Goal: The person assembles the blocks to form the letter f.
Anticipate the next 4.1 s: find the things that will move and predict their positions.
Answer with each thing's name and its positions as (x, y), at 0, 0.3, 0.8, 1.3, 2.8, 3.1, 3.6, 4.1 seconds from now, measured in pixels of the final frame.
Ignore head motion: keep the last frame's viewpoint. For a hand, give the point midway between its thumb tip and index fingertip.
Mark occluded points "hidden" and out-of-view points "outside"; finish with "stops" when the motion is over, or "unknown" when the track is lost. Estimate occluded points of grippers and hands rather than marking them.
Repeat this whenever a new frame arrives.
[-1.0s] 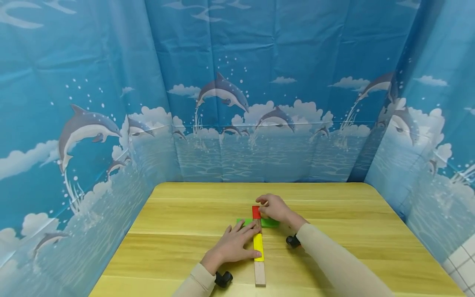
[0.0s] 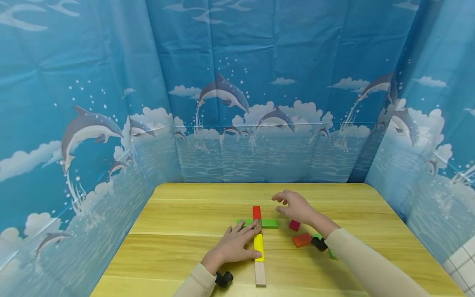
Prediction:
orange rectangular block: (302, 240) (302, 240) (302, 240) (302, 240) (300, 235) (298, 233) (293, 223) (288, 213)
right hand: (281, 205) (286, 209) (294, 221) (303, 236) (305, 239) (303, 236) (298, 225) (293, 214)

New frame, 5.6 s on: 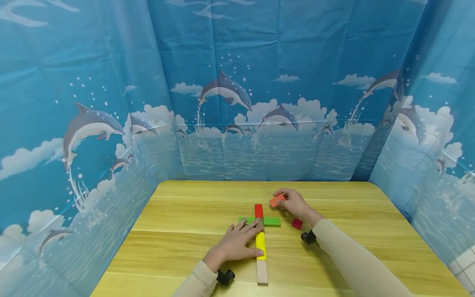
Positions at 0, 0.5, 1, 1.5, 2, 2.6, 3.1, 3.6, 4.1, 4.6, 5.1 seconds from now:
orange rectangular block: (278, 200) (274, 198) (268, 198) (266, 199) stops
right hand: (283, 199) (280, 195) (277, 194) (275, 195) (273, 194) (275, 190) (279, 194) (287, 203) (295, 213) (299, 221) (301, 221)

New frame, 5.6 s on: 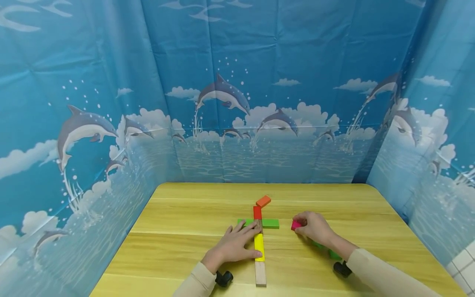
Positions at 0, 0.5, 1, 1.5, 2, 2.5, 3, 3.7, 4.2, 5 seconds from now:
small magenta block: (297, 224) (294, 221) (290, 215) (285, 208) (281, 203) (279, 199) (276, 197) stops
right hand: (301, 224) (299, 220) (296, 213) (290, 208) (287, 203) (284, 198) (282, 196) (280, 195) (279, 196) (281, 192)

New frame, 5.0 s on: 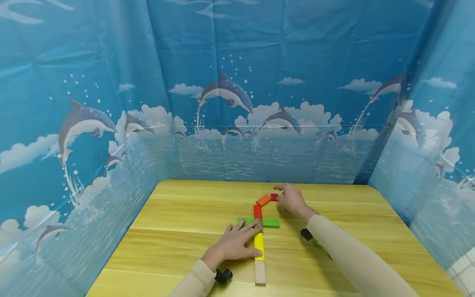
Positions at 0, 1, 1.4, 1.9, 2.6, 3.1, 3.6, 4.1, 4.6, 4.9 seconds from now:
small green block: (320, 245) (320, 245) (320, 245) (320, 245) (320, 245) (320, 246) (320, 247) (318, 244) (312, 238) (309, 231)
right hand: (283, 193) (295, 202) (300, 210) (308, 224) (319, 242) (322, 247) (322, 247) (321, 243) (315, 237) (313, 230)

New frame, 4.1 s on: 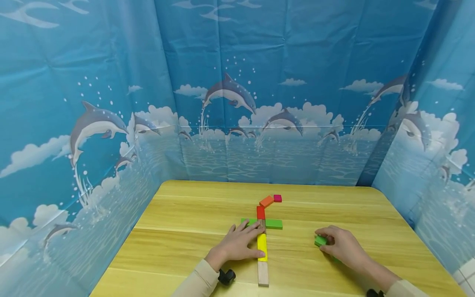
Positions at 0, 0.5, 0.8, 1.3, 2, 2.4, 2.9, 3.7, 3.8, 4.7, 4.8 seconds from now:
small green block: (321, 241) (315, 236) (312, 229) (307, 219) (300, 211) (296, 208) (293, 203) (288, 202) stops
right hand: (323, 241) (318, 234) (316, 228) (312, 218) (306, 209) (302, 206) (298, 202) (294, 201) stops

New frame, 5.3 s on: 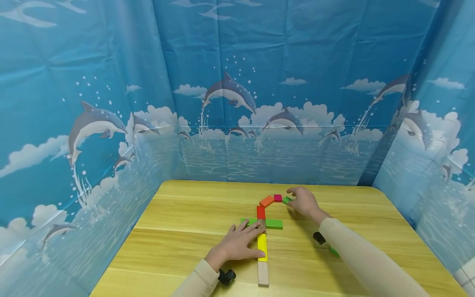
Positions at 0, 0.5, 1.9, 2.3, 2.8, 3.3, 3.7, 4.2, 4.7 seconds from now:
small green block: (335, 252) (335, 252) (335, 252) (335, 252) (336, 246) (336, 247) (336, 247) (336, 246) (332, 242)
right hand: (294, 197) (299, 197) (330, 218) (338, 230) (340, 243) (338, 245) (338, 246) (338, 245) (334, 240)

